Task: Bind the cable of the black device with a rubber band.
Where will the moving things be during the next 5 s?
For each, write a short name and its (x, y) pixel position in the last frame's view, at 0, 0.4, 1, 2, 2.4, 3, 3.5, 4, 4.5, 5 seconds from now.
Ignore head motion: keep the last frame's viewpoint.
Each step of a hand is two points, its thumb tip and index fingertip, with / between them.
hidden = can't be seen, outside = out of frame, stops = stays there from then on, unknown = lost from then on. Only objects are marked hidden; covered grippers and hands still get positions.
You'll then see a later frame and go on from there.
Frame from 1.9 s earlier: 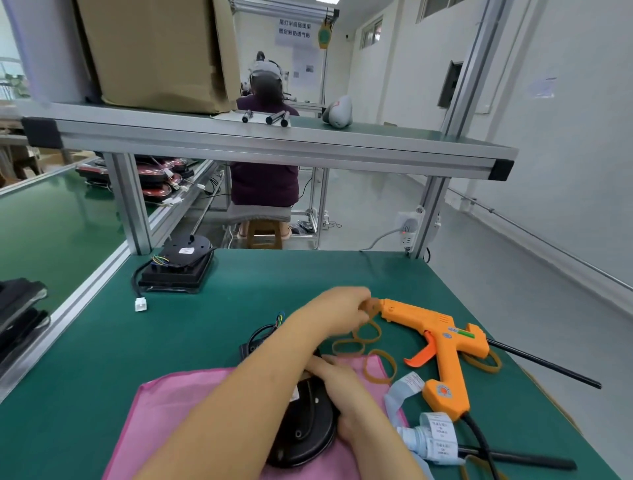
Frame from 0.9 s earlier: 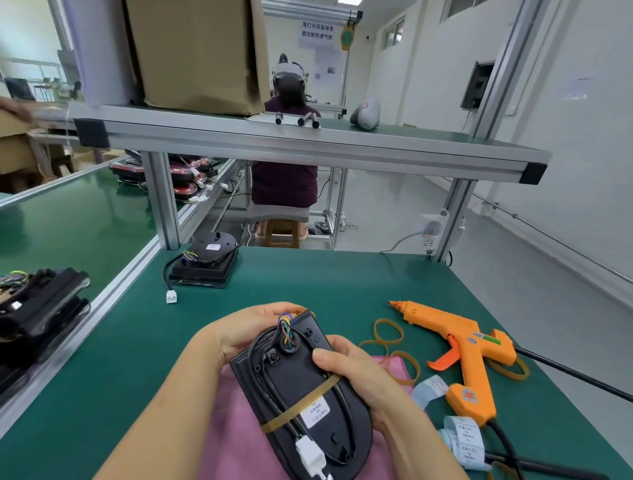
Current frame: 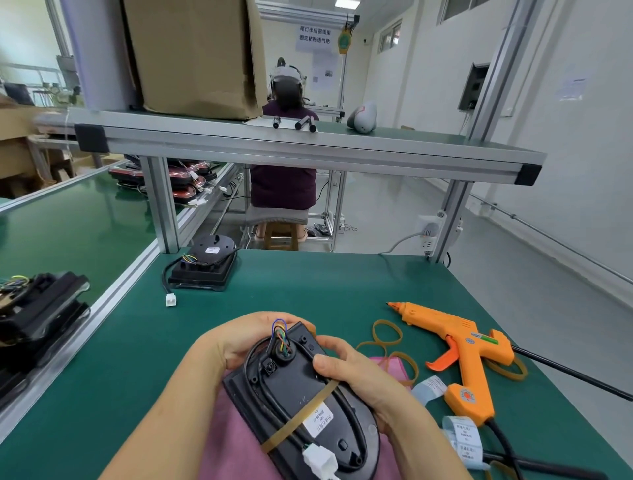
black device with bundled cable: (302, 406) (301, 409) (305, 416) (299, 415) (303, 404) (319, 397) (318, 390) (330, 386) (333, 395) (325, 398)
tan rubber band: hidden hidden hidden (315, 343) (310, 334) (309, 343) (302, 331) (316, 344) (325, 349) (317, 353)
left hand: (302, 333)/(316, 331) (303, 344)/(309, 340) (304, 343)/(314, 342) (313, 335)/(306, 343) (289, 327)/(294, 334) (280, 341)/(267, 343) (241, 311)/(252, 334) (260, 337)/(267, 360) (276, 365)/(282, 370) (268, 373)/(267, 370)
right hand: (307, 371)/(308, 343) (304, 375)/(296, 356) (308, 388)/(289, 363) (304, 376)/(308, 365) (310, 367)/(317, 352) (329, 360)/(335, 342) (333, 351)/(342, 330) (348, 346)/(350, 330) (352, 358)/(355, 342) (346, 361)/(351, 342)

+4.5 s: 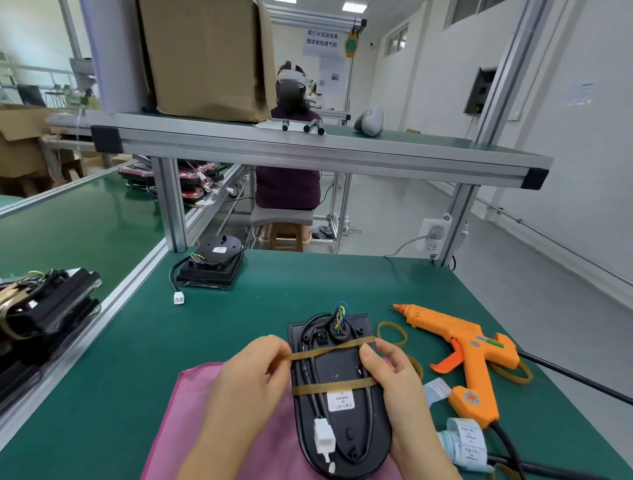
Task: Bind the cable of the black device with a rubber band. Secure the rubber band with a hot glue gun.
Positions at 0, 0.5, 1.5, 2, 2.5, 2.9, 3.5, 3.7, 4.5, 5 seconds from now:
black device with bundled cable: (338, 394) (331, 396) (329, 396) (327, 397) (317, 402) (315, 404) (301, 394) (301, 394) (295, 377) (297, 377)
tan rubber band: (331, 348) (323, 352) (330, 357) (325, 364) (318, 362) (313, 356) (301, 352) (301, 353) (293, 339) (293, 340)
orange hot glue gun: (471, 344) (471, 344) (471, 344) (471, 344) (471, 344) (471, 344) (474, 349) (473, 346) (429, 308) (412, 337)
left hand: (282, 363)/(288, 368) (274, 370)/(274, 368) (302, 373)/(299, 348) (303, 388)/(305, 357) (299, 384)/(296, 345) (305, 382)/(309, 365) (291, 362)/(302, 363) (291, 363)/(301, 363) (283, 347)/(293, 351) (285, 349)/(290, 351)
right hand: (358, 357)/(360, 342) (352, 360)/(356, 342) (338, 370)/(357, 339) (344, 372)/(352, 348) (349, 361)/(341, 349) (344, 359)/(335, 359) (453, 350)/(484, 363) (449, 360)/(478, 359) (417, 327)/(391, 332) (394, 367)/(389, 357)

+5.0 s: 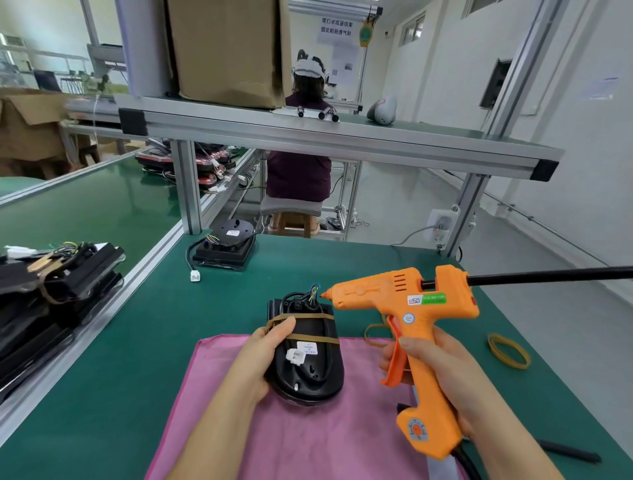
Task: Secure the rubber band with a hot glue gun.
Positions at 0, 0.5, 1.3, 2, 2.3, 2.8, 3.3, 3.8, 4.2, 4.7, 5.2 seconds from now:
black device with bundled cable: (306, 349) (305, 350) (305, 351) (304, 350) (305, 351) (305, 351) (304, 351) (309, 358) (298, 360) (282, 372) (249, 326)
tan rubber band: (303, 316) (303, 316) (303, 317) (301, 316) (304, 317) (306, 316) (308, 309) (315, 315) (310, 318) (310, 341) (274, 306)
orange hot glue gun: (415, 310) (410, 314) (413, 312) (408, 321) (418, 315) (466, 293) (467, 315) (466, 325) (457, 324) (412, 293) (412, 293)
left hand: (295, 323)/(299, 326) (296, 323)/(300, 326) (297, 324)/(299, 326) (295, 323)/(297, 326) (296, 324)/(298, 326) (298, 323)/(299, 324) (292, 319)/(306, 323) (297, 325)/(312, 331) (286, 322)/(302, 334) (281, 324)/(291, 333) (174, 305)/(222, 305)
right hand: (397, 339)/(392, 331) (389, 345)/(386, 340) (391, 342)/(391, 344) (388, 353)/(386, 351) (399, 344)/(395, 345) (453, 315)/(438, 323) (460, 315)/(458, 324) (464, 324)/(464, 338) (461, 335)/(469, 346) (293, 302)/(285, 301) (265, 291)/(250, 286)

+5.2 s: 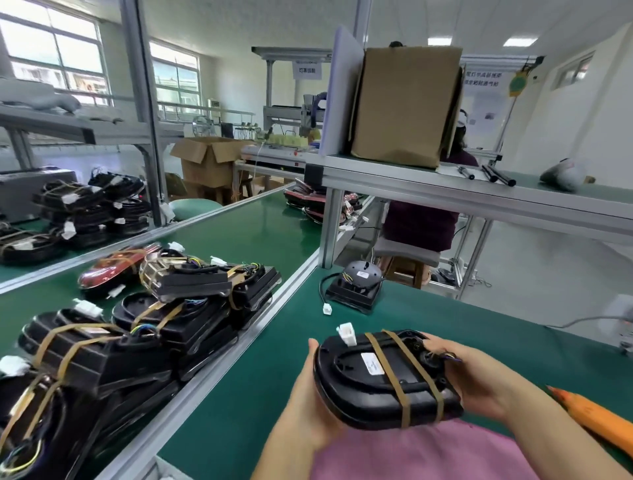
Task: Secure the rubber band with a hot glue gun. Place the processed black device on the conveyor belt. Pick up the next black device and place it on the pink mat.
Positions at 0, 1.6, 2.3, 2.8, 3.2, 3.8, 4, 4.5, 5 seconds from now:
black device with bundled cable: (388, 380) (129, 293) (154, 294) hidden hidden hidden hidden hidden hidden
tan rubber band: (419, 369) (132, 286) hidden hidden hidden hidden hidden hidden hidden
black device with loose cable: (356, 286) (356, 286) (356, 286) (374, 310) (394, 336) (437, 392) (441, 443) outside outside
right hand: (415, 351)/(394, 339) (148, 266)/(180, 257) (368, 311)/(364, 313) unknown

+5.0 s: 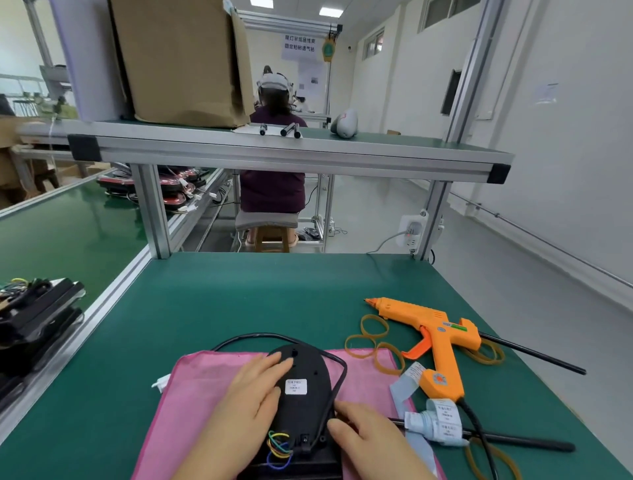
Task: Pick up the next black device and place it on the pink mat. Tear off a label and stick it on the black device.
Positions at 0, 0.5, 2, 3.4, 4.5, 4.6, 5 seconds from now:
roll of white labels with backing strip: (439, 422) (442, 418) (408, 401) (418, 416) (439, 414) stops
small white label: hidden hidden (375, 346) (382, 368) (297, 327) (303, 336) (306, 355)
left hand: (280, 382)/(293, 352) (283, 388)/(287, 355) (370, 352)/(365, 315) (377, 355)/(367, 362) (282, 322)/(281, 330) (285, 326)/(285, 337) (291, 356)/(294, 358)
right hand: (325, 410)/(315, 385) (424, 407)/(425, 397) (377, 378)/(377, 351) (383, 377)/(385, 388) (330, 355)/(332, 364) (309, 350)/(308, 362) (302, 351)/(306, 362)

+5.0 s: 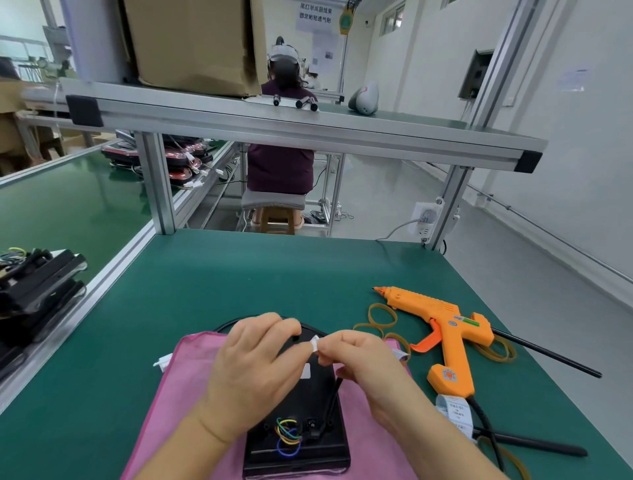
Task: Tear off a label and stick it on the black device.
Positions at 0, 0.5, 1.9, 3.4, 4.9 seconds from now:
small white label: (315, 343) (305, 366) (303, 366) (300, 371) (301, 371)
left hand: (298, 344)/(302, 346) (301, 355)/(300, 361) (298, 354)/(292, 369) (287, 351)/(285, 360) (291, 352)/(285, 358)
right hand: (310, 340)/(314, 351) (312, 361)/(318, 370) (311, 359)/(312, 367) (308, 351)/(307, 356) (306, 352)/(304, 353)

